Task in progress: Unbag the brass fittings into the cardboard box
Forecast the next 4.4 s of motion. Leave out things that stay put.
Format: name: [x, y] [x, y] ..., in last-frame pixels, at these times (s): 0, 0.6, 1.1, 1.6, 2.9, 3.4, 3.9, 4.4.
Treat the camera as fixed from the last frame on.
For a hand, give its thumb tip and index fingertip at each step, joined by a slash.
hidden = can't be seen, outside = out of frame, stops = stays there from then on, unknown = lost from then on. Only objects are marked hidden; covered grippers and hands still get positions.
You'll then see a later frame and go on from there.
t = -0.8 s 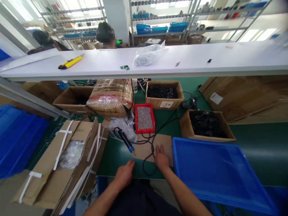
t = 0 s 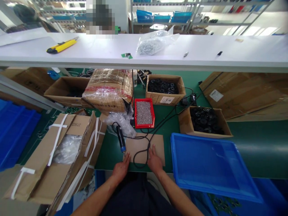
corded electric screwdriver: [121, 139] [119, 130] [119, 139] stops
crumpled plastic wrap: [120, 123] [120, 121] [119, 117] [116, 118] stops
clear plastic bag: hidden hidden hidden hidden [73, 151] [44, 159] outside [116, 170]
left hand: [122, 166]/[131, 155] [134, 134]/[130, 126] [114, 116]/[112, 116] [116, 120]/[113, 114] [68, 147]/[69, 146] [19, 150]/[20, 148] unknown
right hand: [152, 160]/[150, 148] [149, 149]/[151, 151] [160, 139]/[160, 139] [157, 141]/[158, 141] [143, 157]/[140, 149] [140, 158]/[141, 148] [46, 167]/[52, 161] [127, 149]/[127, 146]

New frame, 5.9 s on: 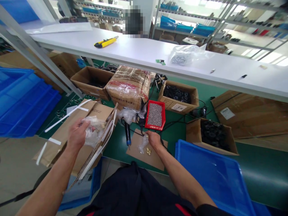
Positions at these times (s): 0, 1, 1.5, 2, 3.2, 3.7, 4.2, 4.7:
clear plastic bag: [144, 143] [152, 136] [146, 162] [142, 160] [148, 159] [149, 155] [132, 179] [149, 165]
clear plastic bag: [94, 131] [128, 140] [137, 135] [141, 146] [149, 144] [146, 143] hidden hidden
clear plastic bag: hidden [94, 133] [94, 133] [94, 133] [91, 128] [88, 133] [126, 150] [139, 151]
left hand: [92, 122]/[92, 121] [129, 133]/[127, 134] [134, 128]/[133, 132] [141, 145]/[139, 143] [100, 135]/[101, 131] [84, 122]/[84, 122] [123, 144]/[124, 140] [136, 161]/[137, 156]
right hand: [150, 136]/[147, 133] [154, 130]/[151, 127] [155, 134]/[152, 135] [151, 138]/[152, 142] [154, 140]/[153, 139] [154, 136]/[162, 144] [136, 148]/[135, 135] [149, 143]/[149, 144]

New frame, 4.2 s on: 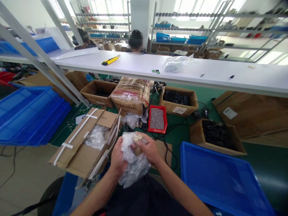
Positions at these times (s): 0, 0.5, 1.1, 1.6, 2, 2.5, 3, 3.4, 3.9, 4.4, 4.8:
clear plastic bag: [136, 170] [153, 166] [158, 161] [158, 161] [158, 160] [158, 159] [162, 157] [166, 162] [165, 161] [147, 175] [134, 189]
clear plastic bag: [130, 146] [143, 153] [144, 146] [151, 149] [150, 151] [147, 152] [147, 144] [148, 143] [151, 149] [136, 147] [139, 160]
left hand: [127, 140]/[128, 138] [140, 162]/[141, 158] [143, 150]/[140, 143] [153, 154]/[151, 152] [150, 154]/[147, 154] [144, 150]/[144, 149] [141, 146]/[147, 150] [135, 139]/[140, 142] [142, 152]/[142, 149] [141, 159]/[139, 160] [132, 168]/[130, 166]
right hand: [138, 143]/[137, 133] [152, 144]/[151, 146] [148, 140]/[151, 139] [151, 137]/[153, 138] [150, 136]/[154, 141] [150, 138]/[151, 142] [157, 134]/[153, 138] [162, 140]/[159, 143] [165, 138]/[165, 139] [144, 154]/[145, 154] [139, 168]/[141, 169]

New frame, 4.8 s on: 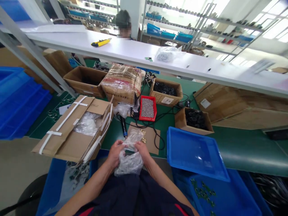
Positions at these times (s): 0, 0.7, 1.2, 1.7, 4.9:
clear plastic bag: [129, 162] [123, 163] [123, 159] [129, 154] [118, 142]
left hand: [127, 146]/[124, 145] [123, 164]/[120, 162] [122, 158]/[118, 160] [130, 169]/[128, 163] [114, 134]/[112, 135]
right hand: [133, 146]/[134, 147] [130, 155]/[130, 153] [124, 163]/[125, 162] [131, 156]/[132, 157] unknown

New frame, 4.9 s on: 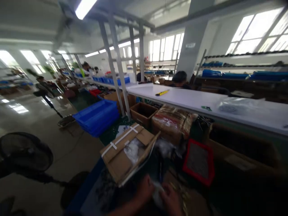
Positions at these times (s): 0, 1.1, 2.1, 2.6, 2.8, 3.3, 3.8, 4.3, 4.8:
cardboard box with white straps: [128, 153] [131, 151] [130, 149] [130, 149] [130, 149] [130, 149] [130, 149] [130, 151] [136, 149]
clear plastic bag: [157, 193] [159, 195] hidden hidden hidden [185, 208] [191, 201] [198, 193] [168, 192]
clear plastic bag: [132, 151] [132, 146] [134, 150] [134, 150] [134, 150] [135, 151] [137, 151] [137, 147] [163, 140]
left hand: [155, 179]/[153, 179] [129, 130]/[128, 133] [169, 145]/[171, 155] unknown

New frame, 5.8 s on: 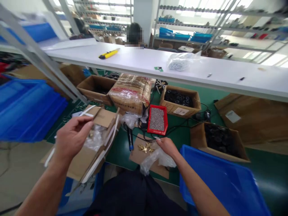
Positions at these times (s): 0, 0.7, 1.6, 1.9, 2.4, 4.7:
clear plastic bag: [156, 160] [138, 163] [150, 163] [156, 154] [155, 153] [162, 167]
clear plastic bag: [94, 137] [87, 136] [146, 150] [150, 150] hidden hidden
left hand: [97, 124]/[96, 120] [79, 128]/[81, 126] [134, 150]/[135, 145] [134, 161]/[135, 153] [87, 126]/[86, 124] [112, 182]/[118, 173]
right hand: [158, 140]/[160, 146] [149, 146]/[146, 149] [160, 142]/[157, 147] [160, 142]/[160, 144] [156, 137]/[160, 140] [153, 141]/[156, 143]

